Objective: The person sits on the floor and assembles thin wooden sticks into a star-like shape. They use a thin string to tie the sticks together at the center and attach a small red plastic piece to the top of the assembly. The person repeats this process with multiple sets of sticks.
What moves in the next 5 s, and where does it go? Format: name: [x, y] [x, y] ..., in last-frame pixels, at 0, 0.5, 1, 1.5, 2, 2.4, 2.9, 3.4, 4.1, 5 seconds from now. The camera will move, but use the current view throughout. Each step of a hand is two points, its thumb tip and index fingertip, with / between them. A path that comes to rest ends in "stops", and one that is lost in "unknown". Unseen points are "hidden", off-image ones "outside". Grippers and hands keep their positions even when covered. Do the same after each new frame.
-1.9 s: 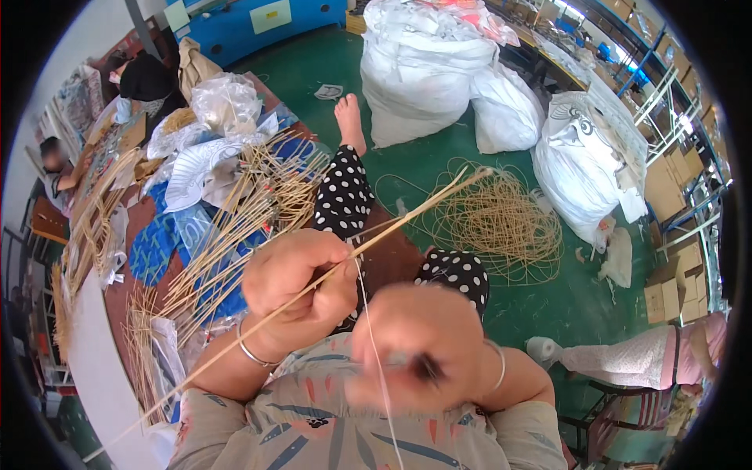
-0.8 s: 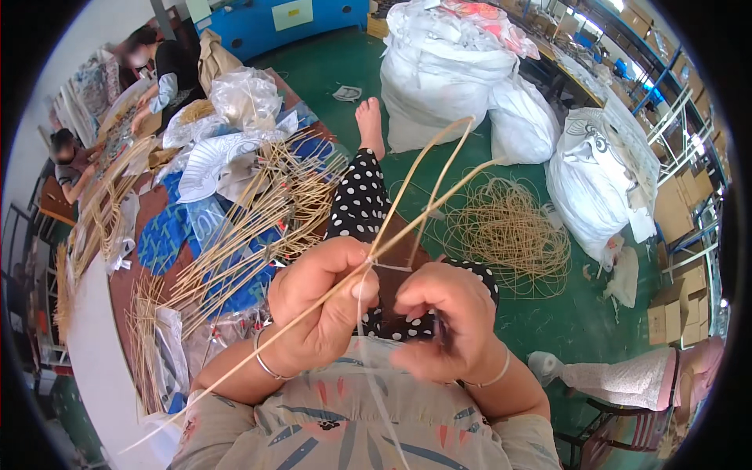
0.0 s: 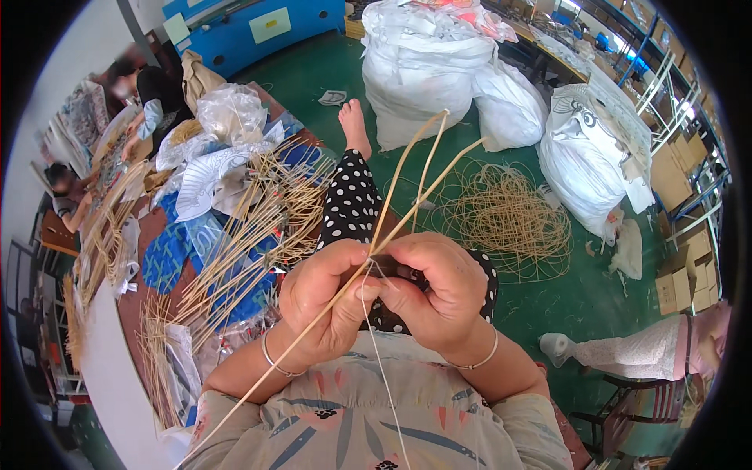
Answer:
bamboo stick frame: [371, 257] [337, 243] [319, 247] [303, 255] [273, 249] [231, 232] [231, 264] [86, 328] [292, 419] [102, 343]
purple-handled thread snips: [411, 275] [457, 257] hidden hidden hidden [357, 242] [367, 207] [393, 205] [437, 203] hidden
grey metal clip: [424, 204] [408, 226] [398, 247] [374, 259] [343, 244] [324, 227] hidden hidden hidden hidden
left hand: [374, 285]/[367, 254] [318, 250]/[328, 238] [311, 272]/[316, 225] [350, 262]/[360, 263] [317, 246]/[320, 247] [269, 228]/[272, 230] [278, 283]/[285, 287] [355, 325]/[363, 332] [370, 112]/[372, 111] [371, 108]/[371, 106]
right hand: [374, 283]/[393, 252] [432, 257]/[437, 217] [397, 268]/[397, 243] [369, 276]/[369, 258] [341, 264]/[344, 246] [320, 246]/[327, 236] [333, 242]/[327, 238] [423, 392]/[383, 393] [393, 217]/[390, 201] [526, 396]/[444, 376]

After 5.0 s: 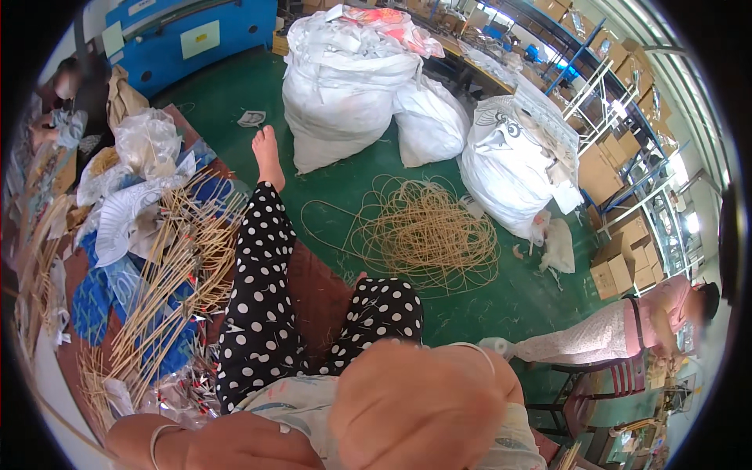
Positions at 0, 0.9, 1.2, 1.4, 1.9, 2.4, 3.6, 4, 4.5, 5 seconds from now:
bamboo stick frame: hidden [217, 425] [189, 420] [197, 412] [229, 384] [189, 413] [236, 387] [248, 392] [184, 404] [254, 318]
purple-handled thread snips: hidden [339, 376] [340, 368] [330, 355] [358, 337] hidden [349, 354] [330, 345] [337, 382] [346, 427]
thin white string: hidden [327, 458] [306, 446] [309, 444] [333, 448] [304, 438] [335, 448] [340, 451] [293, 451] outside
left hand: [282, 137]/[283, 135] [289, 441]/[297, 427] [266, 423]/[268, 405] [272, 412]/[273, 404] [298, 414]/[302, 410] [263, 401]/[260, 387] [290, 402]/[298, 403] [303, 394]/[312, 390] [225, 380]/[222, 368] [239, 326]/[236, 317]
right hand: outside [317, 417]/[284, 378] [285, 401]/[279, 390] [298, 380]/[274, 344] [316, 381]/[296, 362] [281, 379]/[261, 342] [326, 387]/[321, 366] [311, 383]/[309, 382] outside [319, 447]/[324, 436]

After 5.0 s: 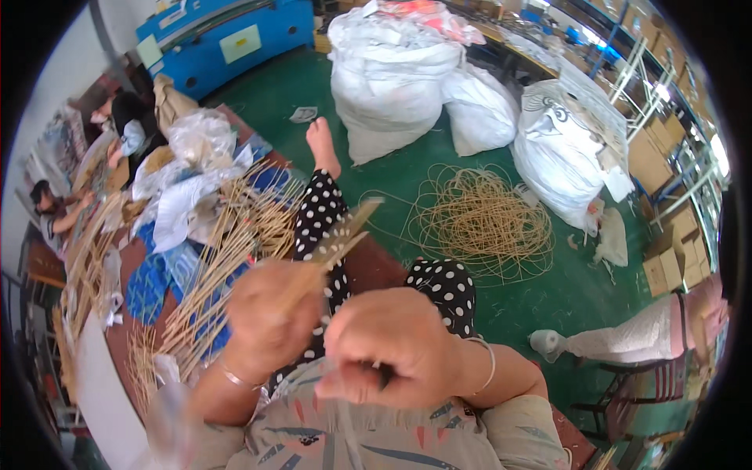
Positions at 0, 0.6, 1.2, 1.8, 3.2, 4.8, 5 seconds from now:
bamboo stick frame: [308, 276] [365, 423] [316, 318] [324, 407] [323, 323] [116, 307] [102, 339]
purple-handled thread snips: [382, 372] [438, 441] [439, 399] [423, 376] [391, 312] [410, 291] [391, 291]
thin white string: [349, 435] [457, 431] [432, 323] [418, 407] [389, 386] hidden [395, 429]
left hand: [293, 284]/[290, 274] [348, 412]/[337, 410] [341, 309]/[340, 302] [347, 356]/[347, 350] [348, 296]/[356, 286] [122, 311]/[128, 310] [104, 341]/[108, 341]
right hand: [353, 390]/[360, 381] [371, 429]/[371, 418] [388, 460]/[384, 434] [360, 359]/[355, 350] [358, 306]/[365, 292] [399, 268]/[391, 251] [377, 266]/[370, 259]

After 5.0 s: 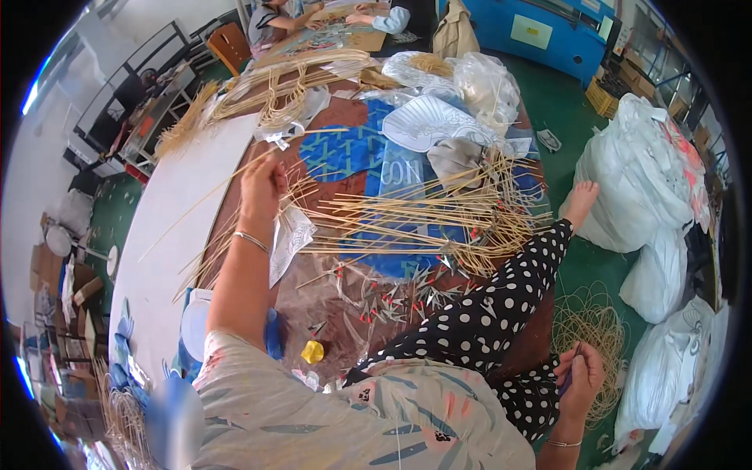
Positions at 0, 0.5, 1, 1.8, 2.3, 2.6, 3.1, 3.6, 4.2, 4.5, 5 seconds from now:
bamboo stick frame: hidden hidden hidden [456, 178] [462, 173] [474, 156] [615, 272] [629, 356] [650, 370] [642, 364] [615, 374]
purple-handled thread snips: [566, 378] [531, 377] [508, 384] hidden hidden hidden hidden hidden hidden [624, 420] [647, 432]
red-tipped metal clip: hidden hidden hidden hidden [482, 156] [488, 129] [608, 293] [623, 370] [632, 389] [651, 337] [629, 367]
grey metal clip: hidden hidden hidden hidden hidden hidden [663, 276] [677, 359] [692, 376] hidden hidden
left hand: [273, 154]/[277, 158] [334, 189]/[326, 187] [443, 227]/[439, 228] [459, 196]/[455, 194] [463, 185]/[456, 186] [468, 168]/[465, 167] [548, 244]/[559, 243] [614, 362]/[629, 334] [623, 363]/[655, 360] [619, 358]/[637, 355] [601, 363]/[617, 362]
right hand: [580, 356]/[577, 344] [537, 352]/[532, 345] [510, 365]/[506, 358] [500, 370]/[497, 364] [500, 371]/[498, 365] [497, 371]/[495, 364] [600, 345]/[605, 320] [614, 387]/[620, 367] [620, 419]/[615, 391] [615, 411]/[620, 394] [641, 411]/[644, 405]

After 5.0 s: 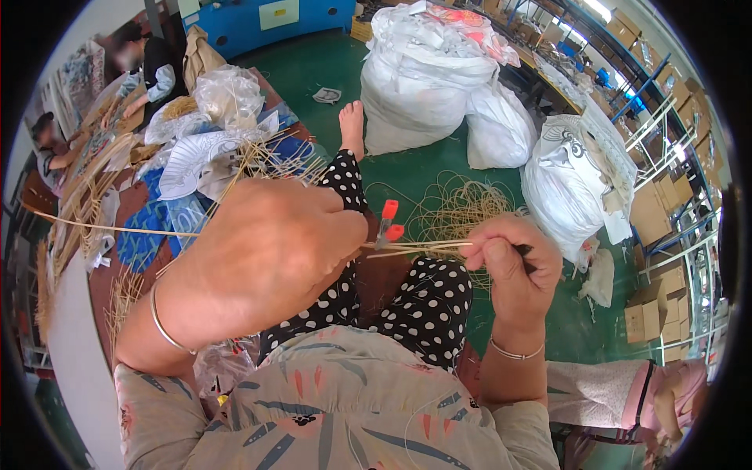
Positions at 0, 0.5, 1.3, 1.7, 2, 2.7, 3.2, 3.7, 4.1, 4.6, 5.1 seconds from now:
bamboo stick frame: [374, 246] [373, 240] [394, 251] [412, 342] [415, 326] [400, 312] [382, 376] [402, 333] [404, 239] [449, 340] [386, 238]
purple-handled thread snips: [523, 256] [535, 244] [564, 263] [524, 240] [503, 282] [432, 390] [417, 320] [433, 311] [450, 301] [442, 313] [435, 324]
thin white string: hidden hidden hidden [450, 413] [397, 397] [397, 400] [366, 435] [391, 405] [422, 249] [432, 413] [390, 357]
red-tipped metal clip: [388, 226] [437, 209] [411, 214] [449, 336] [452, 302] [434, 293] [430, 367] [439, 318] [413, 200] [464, 374] [393, 210]
grey metal clip: hidden hidden [442, 254] [435, 259] [430, 263] [418, 274] hidden hidden hidden [498, 255] [494, 269]
left hand: [334, 252]/[344, 238] [370, 274]/[355, 227] [398, 267]/[384, 262] [399, 339]/[394, 330] [420, 344]/[404, 326] [376, 334]/[383, 321] [367, 377]/[378, 369] [387, 337]/[399, 320] [403, 252]/[398, 239] [417, 349]/[432, 312] [384, 248]/[384, 246]
right hand: [482, 246]/[481, 237] [534, 217]/[517, 224] [561, 270]/[536, 258] [476, 295]/[465, 296] [424, 298]/[411, 299] [431, 335]/[431, 323] [414, 357]/[411, 352] [437, 238]/[427, 241] [440, 292]/[420, 300] [420, 350]/[441, 322] [401, 325]/[402, 313]

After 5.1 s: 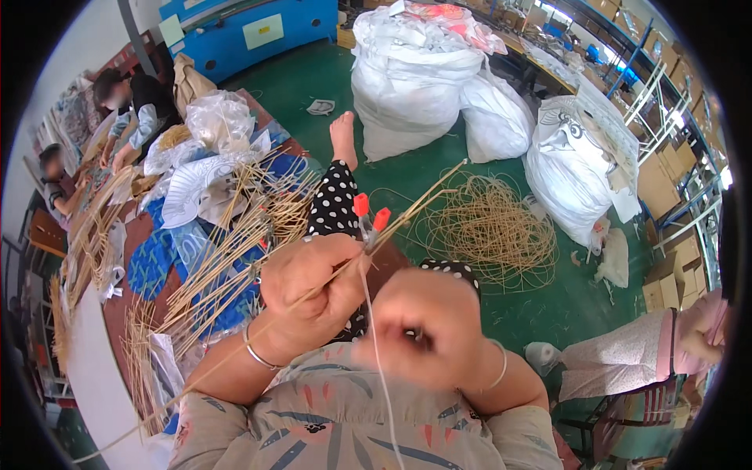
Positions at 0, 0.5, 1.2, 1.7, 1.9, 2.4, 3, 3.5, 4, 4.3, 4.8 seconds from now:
bamboo stick frame: [364, 251] [418, 382] [358, 269] [373, 269] [371, 270] [368, 265] [349, 275] [277, 327] [202, 297] [214, 260] [256, 268]
purple-handled thread snips: [416, 338] [402, 348] [389, 357] [428, 292] [424, 294] [419, 290] [434, 264] [314, 306] [273, 209] [335, 197] [402, 193]
thin white string: [381, 370] [407, 416] [362, 373] [377, 373] [380, 377] [380, 378] hidden hidden hidden hidden hidden
red-tipped metal clip: [369, 222] [424, 420] [342, 231] [350, 232] [350, 232] [348, 231] [365, 241] [295, 319] hidden hidden hidden
grey metal clip: [471, 278] [468, 293] [416, 217] [430, 217] [430, 219] [424, 215] hidden hidden [245, 306] [269, 285] [316, 305]
left hand: [364, 261]/[362, 260] [377, 382]/[382, 369] [355, 291]/[347, 265] [372, 298]/[360, 266] [373, 295]/[360, 264] [370, 290]/[361, 261] [350, 280]/[352, 278] [277, 333]/[284, 332] [191, 300]/[202, 295] [197, 265]/[212, 243] [305, 288]/[314, 274]
right hand: [379, 341]/[382, 328] [397, 406]/[407, 394] [375, 382]/[366, 379] [393, 291]/[417, 260] [384, 289]/[410, 260] [381, 287]/[406, 261] [396, 260]/[405, 212] [308, 317]/[314, 290] [253, 209]/[249, 226] [308, 194]/[306, 213] [354, 197]/[351, 216]

